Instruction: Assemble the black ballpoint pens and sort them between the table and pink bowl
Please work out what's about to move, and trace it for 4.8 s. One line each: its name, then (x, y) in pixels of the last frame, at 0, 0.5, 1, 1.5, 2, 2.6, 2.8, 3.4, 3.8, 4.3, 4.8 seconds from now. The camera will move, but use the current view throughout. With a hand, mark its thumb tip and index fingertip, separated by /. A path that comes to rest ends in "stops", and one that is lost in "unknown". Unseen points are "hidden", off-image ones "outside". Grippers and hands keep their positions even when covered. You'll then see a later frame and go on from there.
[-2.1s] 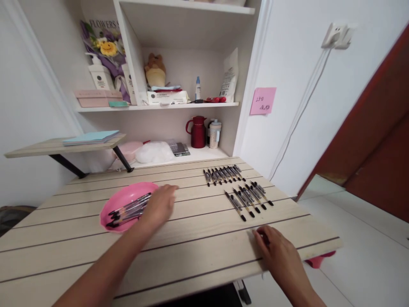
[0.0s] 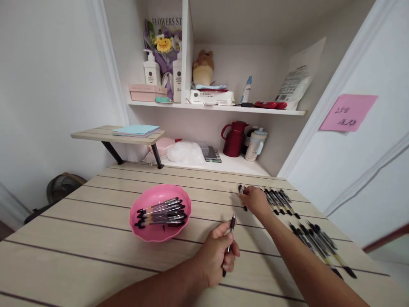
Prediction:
black ballpoint pen: (229, 243) (227, 241) (224, 239) (226, 237) (224, 241) (224, 241) (224, 238) (227, 240) (224, 238) (224, 239) (223, 235)
clear and black pen cap: (241, 190) (234, 197) stops
left hand: (236, 233)/(236, 225) (233, 234)/(234, 225) (229, 227)/(231, 221) (231, 229)/(233, 223) (231, 228)/(230, 228) (229, 226)/(231, 229) (229, 225)/(231, 228) (233, 228)/(234, 232) (229, 227)/(232, 227) (230, 227)/(233, 228) (227, 224)/(226, 220)
right hand: (240, 193)/(242, 196) (234, 197)/(238, 200) (240, 208)/(240, 211) (237, 200)/(240, 204) (229, 207)/(230, 218) (232, 208)/(226, 215) (233, 208)/(226, 212) (239, 205)/(236, 207) (248, 205)/(247, 204) (242, 206)/(243, 210) (237, 217)/(238, 228)

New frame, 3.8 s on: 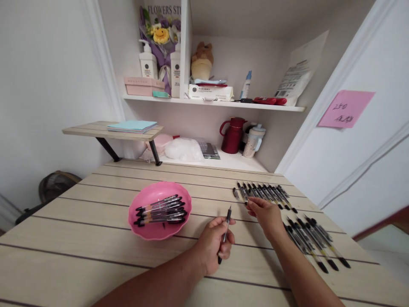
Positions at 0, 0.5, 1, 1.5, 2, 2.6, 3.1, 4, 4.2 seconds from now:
black ballpoint pen: (225, 234) (224, 235) (224, 231) (220, 216) (232, 197) stops
left hand: (230, 223)/(232, 223) (231, 223)/(233, 224) (228, 220)/(227, 216) (221, 213)/(219, 207) (221, 213)/(221, 210) stops
right hand: (247, 200)/(246, 200) (241, 202)/(242, 206) (236, 213)/(238, 223) (232, 238)/(227, 237) (239, 207)/(237, 207) (239, 204)/(238, 206) (240, 203)/(239, 205) (238, 206)/(239, 208) (240, 206)/(242, 208)

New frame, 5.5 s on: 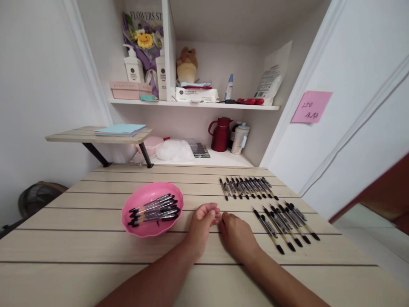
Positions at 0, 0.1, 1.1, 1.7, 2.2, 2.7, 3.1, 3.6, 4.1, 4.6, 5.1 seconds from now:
pink plastic bowl: (153, 210) (153, 210) (153, 210) (153, 210) (136, 208) (118, 209) stops
black ballpoint pen: hidden hidden hidden hidden hidden hidden (210, 221) (214, 225) (211, 227) (202, 218) (202, 219)
clear and black pen cap: hidden hidden hidden hidden hidden hidden (215, 199) (219, 202) (229, 194) (220, 190) (216, 188)
left hand: (218, 212)/(217, 207) (218, 212)/(218, 208) (221, 216)/(221, 213) (161, 223)/(163, 202) (132, 222)/(141, 206) (128, 206)/(121, 208) (216, 213)/(214, 217) (221, 219)/(221, 218) (215, 219)/(218, 214) (205, 210)/(208, 204) (205, 212)/(208, 206)
right hand: (223, 223)/(222, 225) (225, 222)/(223, 224) (236, 216)/(229, 212) (194, 236)/(183, 219) (160, 250)/(148, 224) (191, 234)/(182, 221) (221, 198)/(208, 199) (221, 197)/(212, 202) (231, 190)/(226, 188) (219, 195)/(219, 194) (219, 189)/(218, 187)

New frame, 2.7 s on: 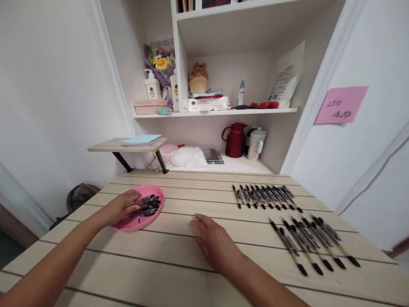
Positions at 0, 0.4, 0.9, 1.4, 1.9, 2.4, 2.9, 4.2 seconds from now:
clear and black pen cap: hidden (224, 205) (228, 208) (240, 201) (232, 197) (230, 195) stops
left hand: (145, 206)/(139, 207) (224, 219)/(223, 223) (229, 225)/(231, 225) (223, 225)/(228, 220) (214, 216)/(218, 210) (214, 217)/(218, 212) (216, 215)/(221, 215) (219, 215)/(222, 217)
right hand: (200, 238)/(191, 224) (229, 204)/(217, 205) (230, 203)/(222, 208) (241, 197)/(236, 195) (230, 201)/(231, 200) (231, 195)/(231, 194) (220, 198)/(221, 207) (223, 201)/(220, 207)

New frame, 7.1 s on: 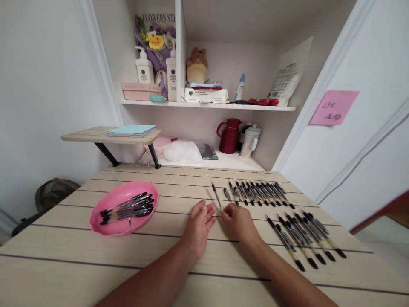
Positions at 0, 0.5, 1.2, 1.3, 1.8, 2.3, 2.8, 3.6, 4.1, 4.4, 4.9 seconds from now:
black ballpoint pen: (217, 197) (225, 195) stops
black ballpoint pen: hidden hidden hidden hidden hidden hidden hidden hidden hidden (146, 193) (250, 264)
clear and black pen cap: hidden hidden hidden hidden hidden hidden hidden hidden hidden (155, 186) (260, 247)
left hand: (205, 206)/(205, 202) (208, 208)/(210, 204) (209, 208)/(212, 205) (209, 208)/(212, 205) (210, 208)/(212, 205) (209, 208)/(210, 204) (211, 210)/(212, 205) (187, 200)/(186, 190) (132, 219)/(132, 219) (147, 203)/(143, 204) (260, 265)/(262, 258)
right hand: (225, 214)/(223, 218) (230, 205)/(230, 207) (230, 202)/(231, 204) (231, 202)/(231, 204) (231, 201)/(231, 202) (227, 219)/(226, 220) (233, 225)/(227, 222) (241, 263)/(232, 269) (249, 280)/(236, 275) (251, 281)/(238, 277) (260, 237)/(247, 241)

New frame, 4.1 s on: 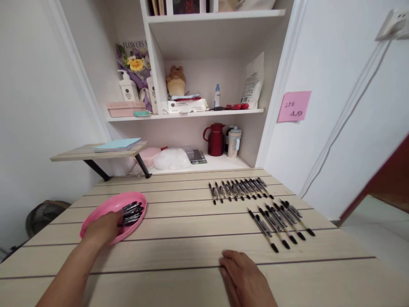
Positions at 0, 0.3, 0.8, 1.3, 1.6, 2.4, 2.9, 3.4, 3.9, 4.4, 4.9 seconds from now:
black ballpoint pen: hidden (133, 202) (226, 252) (225, 255) (221, 260) stops
clear and black pen cap: hidden (140, 194) (232, 235) (237, 232) (261, 217) (255, 221) (246, 220) stops
left hand: (122, 228)/(122, 228) (133, 210)/(130, 212) (233, 251)/(237, 246) (232, 255)/(240, 256) (228, 253)/(235, 248) (227, 252)/(233, 247) (228, 253)/(234, 248) (229, 256)/(234, 249) (228, 254)/(233, 249) (229, 252)/(233, 248) (228, 251)/(232, 246)
right hand: (228, 268)/(218, 266) (229, 268)/(219, 267) (232, 227)/(224, 233) (241, 224)/(236, 225) (262, 209)/(257, 207) (259, 225)/(257, 219) (252, 223)/(252, 224) (233, 231)/(236, 243) (234, 229)/(232, 237) (233, 230)/(229, 236) (232, 228)/(228, 235)

